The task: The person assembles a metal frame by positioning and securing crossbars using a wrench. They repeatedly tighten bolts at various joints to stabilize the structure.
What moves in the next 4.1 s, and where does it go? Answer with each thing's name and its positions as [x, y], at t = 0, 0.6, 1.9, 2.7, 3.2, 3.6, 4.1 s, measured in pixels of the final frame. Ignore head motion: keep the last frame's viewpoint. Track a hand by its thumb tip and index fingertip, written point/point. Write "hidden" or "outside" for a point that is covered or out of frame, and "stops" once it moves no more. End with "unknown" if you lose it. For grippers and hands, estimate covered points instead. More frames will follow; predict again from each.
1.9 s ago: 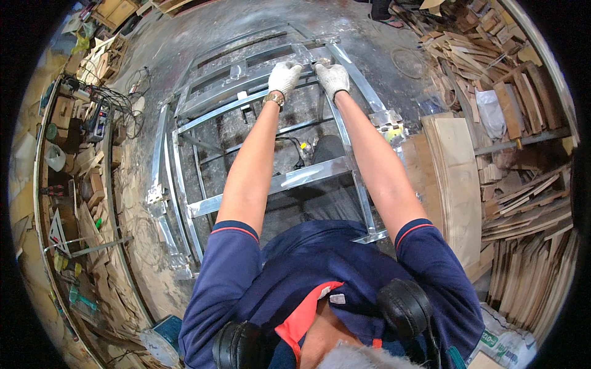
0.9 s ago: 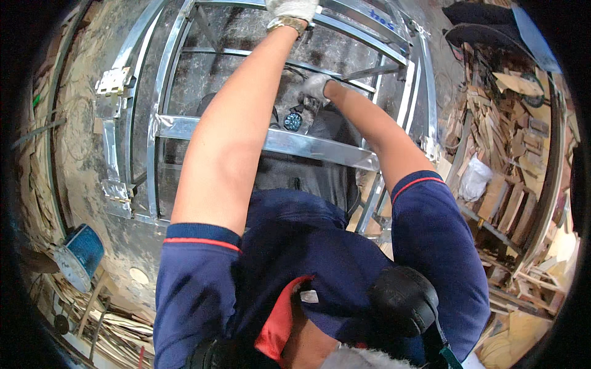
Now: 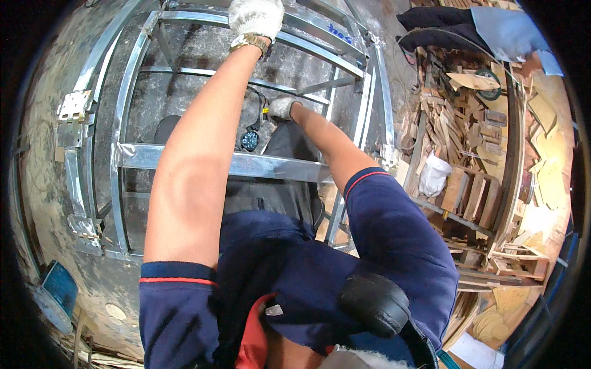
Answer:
steel wrench: hidden hidden [375, 61] [351, 49] [340, 43] [362, 52] [323, 1]
left hand: outside outside outside outside outside outside [309, 17]/outside
right hand: [274, 119]/[276, 115] [276, 122]/[280, 116] [406, 72]/[405, 64] [377, 56]/[372, 52] [370, 50]/[363, 45] [374, 54]/[370, 51] [368, 5]/[365, 1]

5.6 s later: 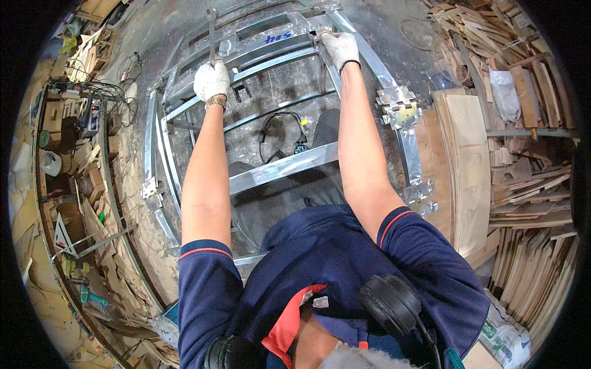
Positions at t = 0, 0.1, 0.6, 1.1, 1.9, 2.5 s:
steel wrench: [211, 39] [211, 40] [172, 92] [275, 200] hidden hidden
left hand: [218, 56]/[213, 69] [217, 56]/[213, 70] [203, 91]/[216, 107] [262, 214]/[258, 206] [275, 185]/[271, 177] [319, 167]/[315, 168]
right hand: [319, 35]/[325, 41] [318, 36]/[326, 43] [321, 37]/[328, 41] [319, 34]/[322, 36] [326, 28]/[332, 27] [315, 21]/[323, 12]

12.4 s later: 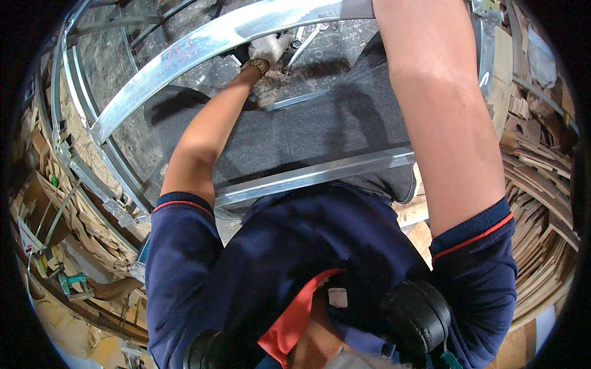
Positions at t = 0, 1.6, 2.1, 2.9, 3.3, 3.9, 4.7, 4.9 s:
left hand: [293, 37]/[282, 24] [300, 29]/[294, 32] [280, 26]/[275, 28] [338, 93]/[330, 80] unknown

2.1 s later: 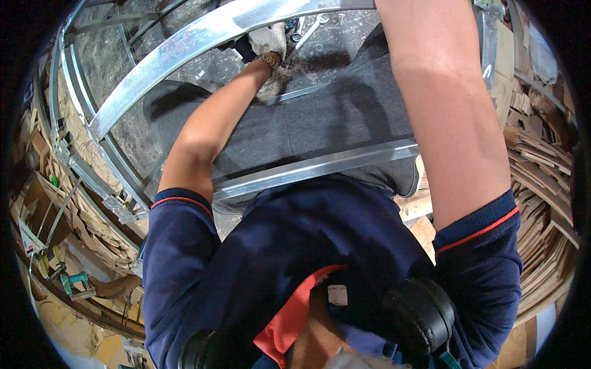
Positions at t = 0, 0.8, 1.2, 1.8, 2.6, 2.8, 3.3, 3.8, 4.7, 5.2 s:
left hand: [279, 20]/[274, 22] [339, 85]/[331, 72] unknown

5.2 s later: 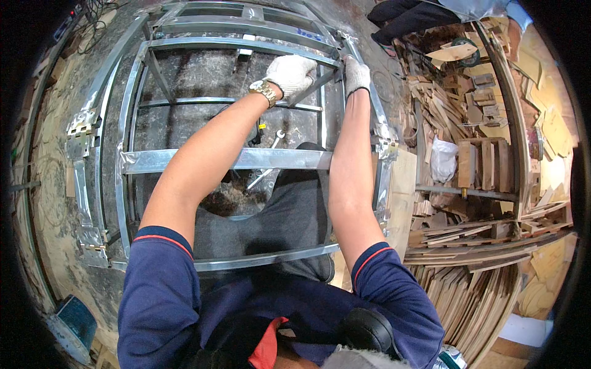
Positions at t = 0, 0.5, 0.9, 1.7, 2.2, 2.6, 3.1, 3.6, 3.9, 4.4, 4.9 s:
small metal bolt: hidden [352, 54] [326, 50] [323, 50] [323, 51] [342, 48] [343, 60] [341, 58] [341, 54] hidden hidden
left hand: [310, 77]/[308, 73] [320, 54]/[319, 58] [315, 44]/[318, 46] [316, 45]/[318, 44] [316, 45]/[319, 45] [313, 39]/[314, 39] [311, 40]/[311, 39] [312, 40]/[312, 40] [312, 40]/[313, 40] [313, 42]/[315, 41] [318, 43]/[318, 44]
right hand: [348, 57]/[347, 66] [356, 44]/[353, 41] [329, 49]/[327, 43] [327, 50]/[324, 44] [321, 52]/[319, 46] [351, 45]/[349, 40] [350, 60]/[344, 55] [345, 58]/[342, 55] [343, 55]/[342, 54] [347, 57]/[345, 61] [346, 57]/[345, 63]

